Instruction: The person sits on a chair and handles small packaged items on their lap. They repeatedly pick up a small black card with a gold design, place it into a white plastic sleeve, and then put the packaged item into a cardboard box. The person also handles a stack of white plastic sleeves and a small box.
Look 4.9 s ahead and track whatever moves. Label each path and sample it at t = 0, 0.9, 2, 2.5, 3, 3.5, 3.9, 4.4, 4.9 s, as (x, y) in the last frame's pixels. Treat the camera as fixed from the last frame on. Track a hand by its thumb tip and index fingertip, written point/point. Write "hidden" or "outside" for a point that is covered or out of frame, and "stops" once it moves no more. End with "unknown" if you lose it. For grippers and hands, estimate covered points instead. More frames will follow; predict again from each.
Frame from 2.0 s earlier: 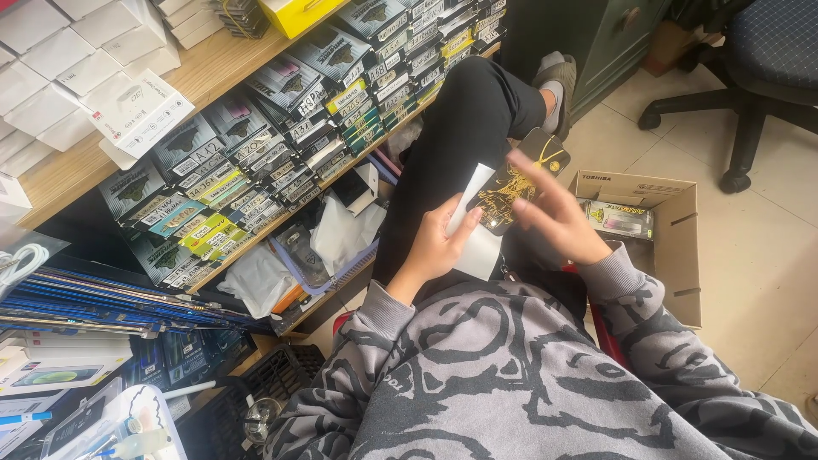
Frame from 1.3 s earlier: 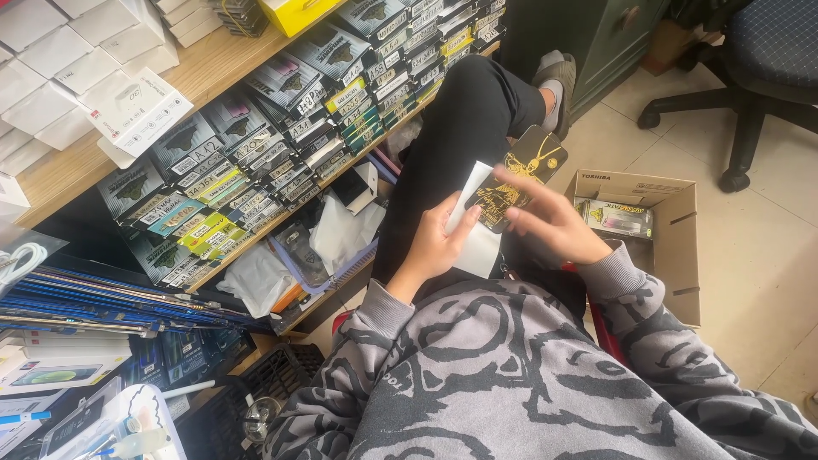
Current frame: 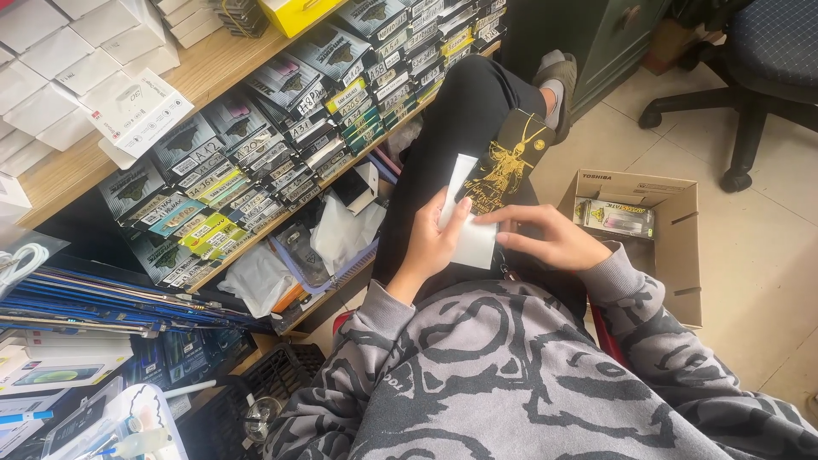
black card with gold design: (506, 164) (517, 174) (513, 181) (527, 176) (570, 147) (573, 151) (589, 152) (558, 159) (530, 164)
white plastic sleeve: (468, 224) (471, 227) (474, 229) (475, 222) (486, 226) stops
left hand: (469, 197)/(475, 198) (482, 203)/(485, 207) (485, 207)/(485, 210) (484, 200)/(484, 209) (490, 211)/(483, 220) (488, 212)/(484, 218) (491, 211)/(486, 211) stops
right hand: (495, 235)/(475, 220) (530, 184)/(569, 114) (524, 196)/(519, 152) (540, 180)/(536, 170) (575, 159)/(576, 144) (575, 166)/(578, 148) (587, 168)/(594, 151) (552, 178)/(553, 166) (545, 173)/(574, 122)

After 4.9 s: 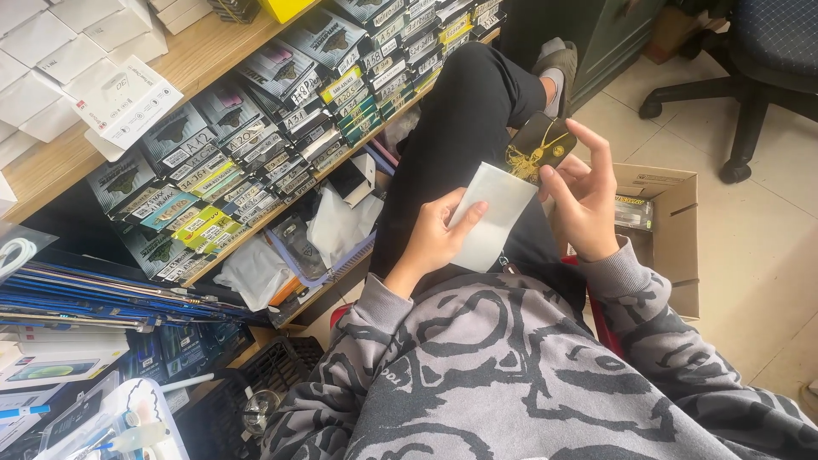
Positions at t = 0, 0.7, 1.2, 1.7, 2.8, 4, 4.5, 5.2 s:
right hand: (546, 165)/(577, 112) (514, 196)/(510, 165) (598, 165)/(590, 158) (620, 268)/(628, 264) (560, 273)/(560, 259) (558, 267)/(553, 263) (555, 270)/(553, 269) (559, 265)/(558, 261)

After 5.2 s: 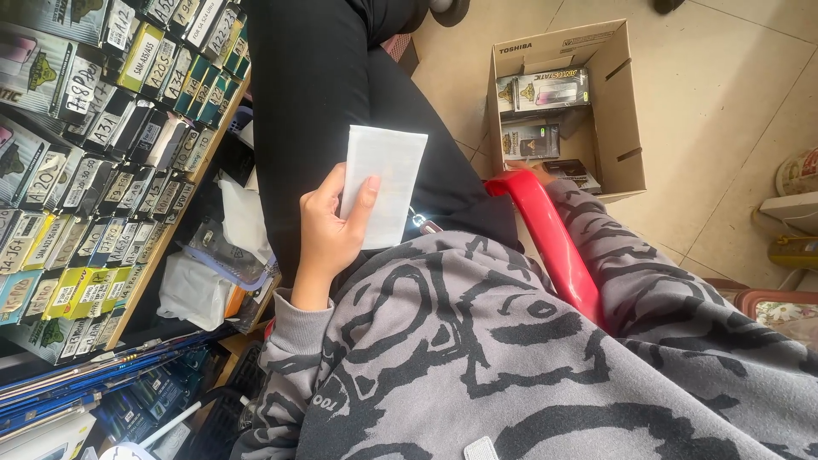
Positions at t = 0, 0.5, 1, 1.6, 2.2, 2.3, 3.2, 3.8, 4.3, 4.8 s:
white plastic sleeve: (383, 185) (384, 185) (383, 184) (380, 182) (304, 202) (347, 225) hidden hidden hidden hidden
stack of white plastic sleeves: hidden hidden hidden hidden (483, 115) (447, 173) (305, 223) (322, 221) (307, 225) (262, 244)
small screen protector box: (571, 174) (571, 174) (571, 174) (571, 174) (571, 174) (571, 174) (571, 174) (559, 178) (516, 113) hidden
left hand: (375, 181)/(376, 179) (374, 182)/(374, 179) (374, 183)/(374, 177) (388, 192)/(375, 179) (320, 210)/(326, 162) (349, 232)/(341, 178) (365, 228)/(225, 184) (372, 229)/(286, 172) (351, 225)/(282, 181) (235, 229)/(222, 184)
right hand: (505, 175)/(504, 169) (504, 179)/(502, 168) (506, 177)/(504, 164) (540, 171)/(543, 161) (554, 108)/(518, 70) (510, 147)/(466, 108) (567, 128)/(581, 118) (553, 194)/(583, 164) (538, 112)/(573, 58) (444, 187)/(437, 30)

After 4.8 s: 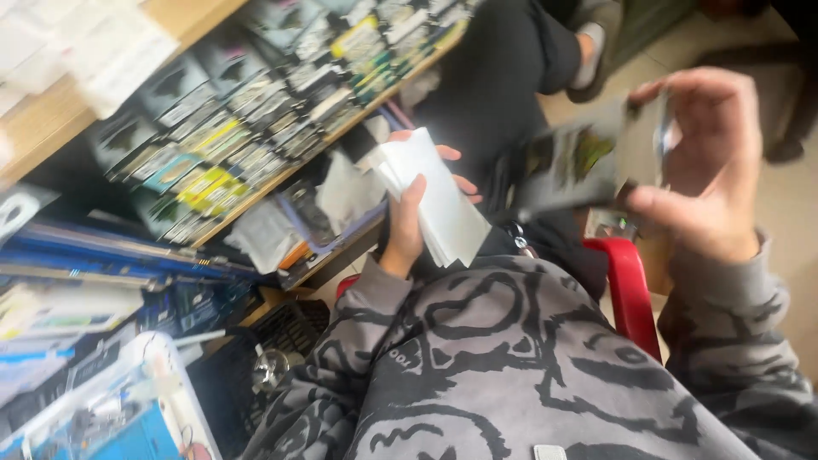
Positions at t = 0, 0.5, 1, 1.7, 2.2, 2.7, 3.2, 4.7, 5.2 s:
stack of white plastic sleeves: (432, 198) (401, 191) (415, 174) (466, 170) (393, 170) (404, 191) (427, 184) hidden hidden
small screen protector box: (591, 160) (520, 205) (502, 221) (503, 214) (512, 210) (513, 209) (507, 212) (524, 200) (525, 204)
left hand: (428, 177)/(422, 142) (358, 165)/(366, 132) (424, 164)/(382, 87) (518, 210)/(480, 120) (393, 166)/(333, 103) (402, 190)/(338, 138) (446, 164)/(388, 94) (535, 262)/(501, 143) (533, 264)/(516, 149)
right hand: (636, 199)/(684, 89) (543, 260)/(565, 149) (504, 281)/(526, 170) (512, 265)/(516, 151) (510, 263)/(520, 153) (516, 262)/(519, 156) (509, 267)/(512, 161) (526, 235)/(527, 149) (519, 243)/(511, 181)

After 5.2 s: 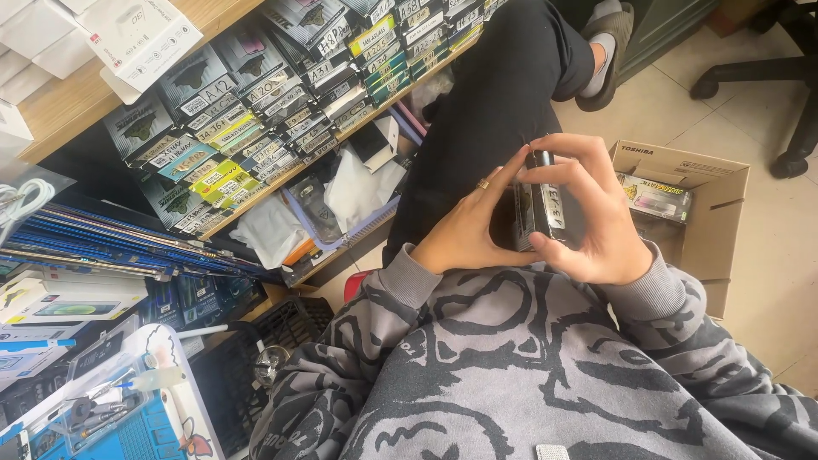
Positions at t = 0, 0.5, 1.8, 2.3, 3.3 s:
small screen protector box: (538, 201) (542, 202) (519, 205) (471, 178) (206, 231)
left hand: (541, 262)/(528, 148) (542, 265)/(532, 149) (525, 241)/(529, 168) (410, 233)/(389, 228) (215, 266)/(226, 266)
right hand: (532, 238)/(524, 178) (532, 239)/(528, 185) (540, 203)/(530, 177) (526, 178)/(505, 154) (514, 185)/(506, 184)

